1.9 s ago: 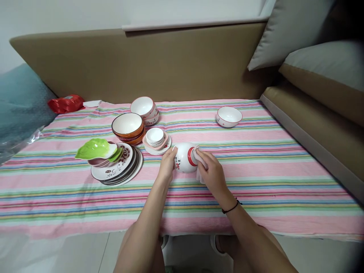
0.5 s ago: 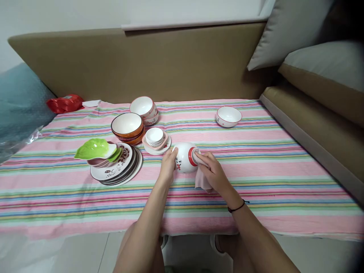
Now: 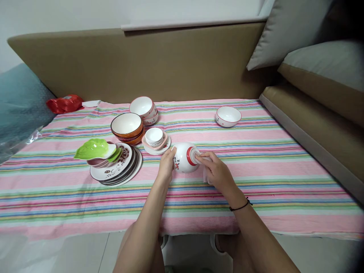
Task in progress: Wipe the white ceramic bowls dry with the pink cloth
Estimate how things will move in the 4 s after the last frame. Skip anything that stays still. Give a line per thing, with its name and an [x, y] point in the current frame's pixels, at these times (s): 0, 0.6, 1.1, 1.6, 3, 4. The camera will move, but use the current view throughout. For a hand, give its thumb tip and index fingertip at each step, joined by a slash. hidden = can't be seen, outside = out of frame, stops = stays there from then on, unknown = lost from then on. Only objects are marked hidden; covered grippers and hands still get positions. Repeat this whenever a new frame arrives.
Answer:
pink cloth: [205, 172] [207, 181] [203, 173] [201, 172] [212, 171] [215, 171]
left hand: [179, 147]/[180, 150] [180, 146]/[177, 154] [181, 146]/[179, 153] [183, 147]/[181, 154] [186, 148]/[188, 152] [188, 150]/[191, 150]
right hand: [206, 164]/[194, 157] [204, 168]/[192, 162] [206, 165]/[197, 154] [204, 164]/[189, 154] [213, 153]/[208, 151] [213, 160]/[204, 155]

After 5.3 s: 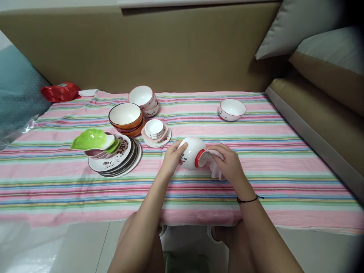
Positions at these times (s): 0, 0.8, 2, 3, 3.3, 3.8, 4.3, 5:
white ceramic bowl with red foot: [192, 153] [191, 152] [191, 153] [201, 151] [200, 151] [200, 151] [185, 145] [195, 148]
pink cloth: [215, 165] [208, 167] [210, 167] [213, 161] [207, 166] [211, 164] [217, 156] [218, 164]
left hand: [189, 143]/[192, 144] [189, 142]/[189, 148] [188, 142]/[190, 145] [199, 150]/[202, 142] [199, 150]/[202, 142] [195, 147]/[198, 142] [192, 148]/[188, 136] [199, 155]/[199, 141]
right hand: [213, 153]/[205, 149] [208, 159]/[195, 157] [213, 163]/[199, 153] [216, 144]/[209, 139] [206, 148]/[202, 135] [213, 147]/[211, 135] [228, 140]/[222, 142] [220, 144]/[214, 143]

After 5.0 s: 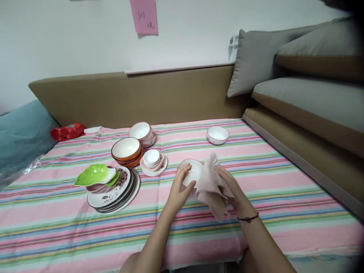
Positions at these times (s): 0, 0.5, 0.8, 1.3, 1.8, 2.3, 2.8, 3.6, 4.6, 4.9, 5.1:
white ceramic bowl with red foot: [191, 174] [189, 172] [189, 172] [189, 172] [190, 174] [191, 181] [190, 183] [191, 182] [186, 176] stops
pink cloth: [213, 188] [192, 198] [193, 199] [193, 194] [217, 174] [218, 173] [195, 182] [201, 175] [213, 174] stops
left hand: [194, 181]/[194, 167] [194, 189]/[193, 182] [187, 185]/[188, 188] [195, 189]/[192, 188] [198, 197]/[197, 186] [185, 176]/[184, 185] [186, 176]/[182, 184] [186, 174]/[185, 181] [177, 169]/[178, 176] stops
right hand: [211, 169]/[207, 168] [195, 188]/[192, 181] [200, 183]/[195, 184] [193, 188]/[195, 171] [215, 166]/[216, 164] [214, 168]/[214, 167] [197, 183]/[188, 174] [204, 174]/[195, 164] [211, 172]/[211, 168] [222, 163]/[216, 164] [219, 166]/[219, 167]

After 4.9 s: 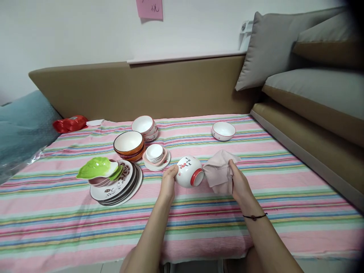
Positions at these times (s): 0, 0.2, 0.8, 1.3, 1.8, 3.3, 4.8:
white ceramic bowl with red foot: [189, 172] [189, 172] [190, 173] [181, 164] [184, 168] stops
pink cloth: [220, 171] [220, 170] [222, 180] [230, 181] [217, 191] [205, 206] [206, 204]
left hand: [181, 165]/[181, 171] [181, 166]/[181, 171] [183, 166]/[183, 173] [188, 173]/[192, 176] [208, 187]/[207, 182] unknown
right hand: [228, 160]/[221, 160] [224, 163]/[224, 164] [223, 177]/[223, 173] [236, 162]/[236, 163] [216, 169]/[216, 167] [228, 213]/[241, 223] [230, 199]/[228, 197]

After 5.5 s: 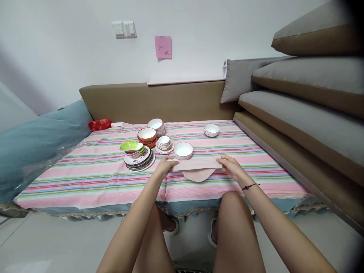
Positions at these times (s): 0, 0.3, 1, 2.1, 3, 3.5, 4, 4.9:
pink cloth: [197, 168] [197, 179] [196, 177] [196, 164] [195, 179] [198, 184] [196, 181] [198, 189]
left hand: [180, 161]/[174, 159] [179, 183]/[174, 176] [177, 165]/[175, 166] [170, 156]/[166, 159] [174, 166]/[173, 168] [175, 190]/[174, 191] [174, 173]/[172, 175] [176, 194]/[173, 198]
right hand: [215, 160]/[219, 160] [215, 179]/[222, 177] [215, 159]/[216, 162] [225, 154]/[227, 157] [215, 162]/[218, 164] [223, 180]/[225, 185] [222, 169]/[224, 174] [226, 194]/[226, 198]

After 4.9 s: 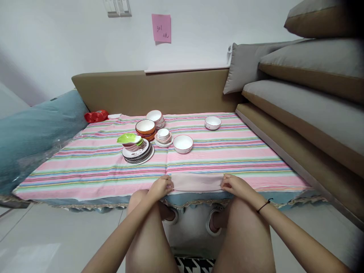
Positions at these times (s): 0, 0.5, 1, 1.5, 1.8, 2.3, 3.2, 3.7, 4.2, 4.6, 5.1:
pink cloth: [197, 183] [196, 183] [196, 167] [193, 170] [193, 170] [195, 170] [193, 170] stops
left hand: [175, 188]/[172, 191] [181, 175]/[182, 174] [179, 165]/[178, 163] [181, 183]/[183, 181] [195, 172]/[195, 164] [188, 173]/[189, 164] [170, 175]/[170, 176] [172, 176]/[171, 177] [178, 171]/[180, 172] [182, 164]/[179, 171] [186, 167]/[185, 165]
right hand: [225, 187]/[225, 191] [211, 174]/[215, 178] [215, 160]/[217, 164] [215, 179]/[207, 172] [196, 171]/[192, 163] [213, 164]/[211, 158] [213, 165]/[216, 169] [213, 168]/[216, 170] [208, 166]/[207, 168] [204, 161]/[207, 167] [200, 164]/[199, 164]

